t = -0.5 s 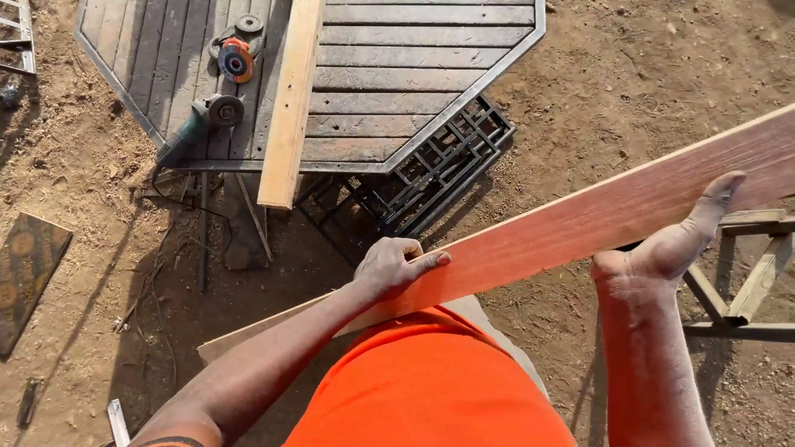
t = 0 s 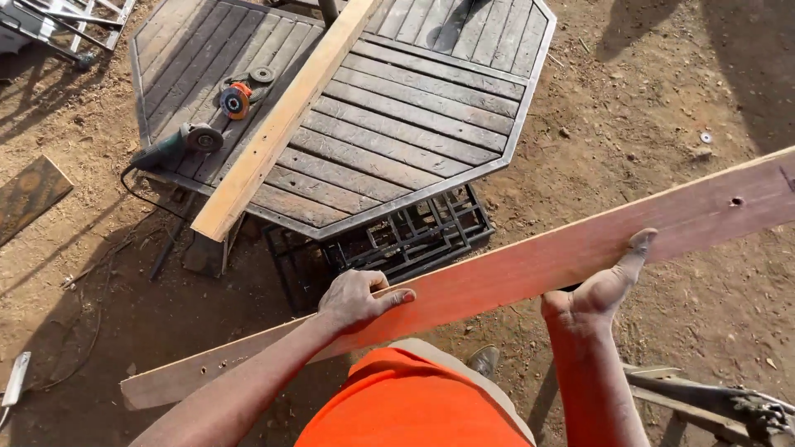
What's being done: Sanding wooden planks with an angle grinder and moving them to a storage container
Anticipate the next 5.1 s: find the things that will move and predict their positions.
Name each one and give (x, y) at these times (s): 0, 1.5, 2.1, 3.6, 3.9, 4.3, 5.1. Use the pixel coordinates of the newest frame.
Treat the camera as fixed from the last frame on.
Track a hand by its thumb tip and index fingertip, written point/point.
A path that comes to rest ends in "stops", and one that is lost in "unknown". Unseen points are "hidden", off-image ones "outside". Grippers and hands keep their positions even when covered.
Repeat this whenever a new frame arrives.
long light wooden plank with drilled holes: (515, 269) (539, 46) (461, 49) (367, 81) (342, 84) stops
left hand: (411, 298)/(381, 307) (547, 122)/(511, 109) (479, 111)/(442, 100) (361, 102)/(350, 89) (424, 72)/(401, 59) (526, 86)/(511, 92) (570, 195)/(559, 200)
right hand: (650, 237)/(612, 224) outside outside (384, 13)/(399, 27) (414, 18)/(419, 33) (509, 35)/(507, 49) (504, 149)/(503, 158)

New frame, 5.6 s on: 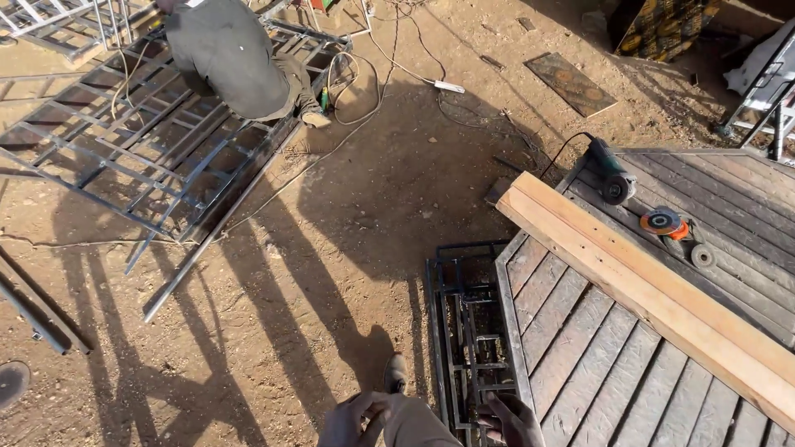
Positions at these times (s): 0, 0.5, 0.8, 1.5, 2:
left hand: (388, 408)/(388, 400) (373, 218)/(373, 218) (382, 152)/(382, 153) (474, 2)/(474, 7) outside
right hand: (490, 391)/(485, 397) (435, 174)/(434, 184) (437, 114)/(435, 123) (517, 47)/(515, 58) outside

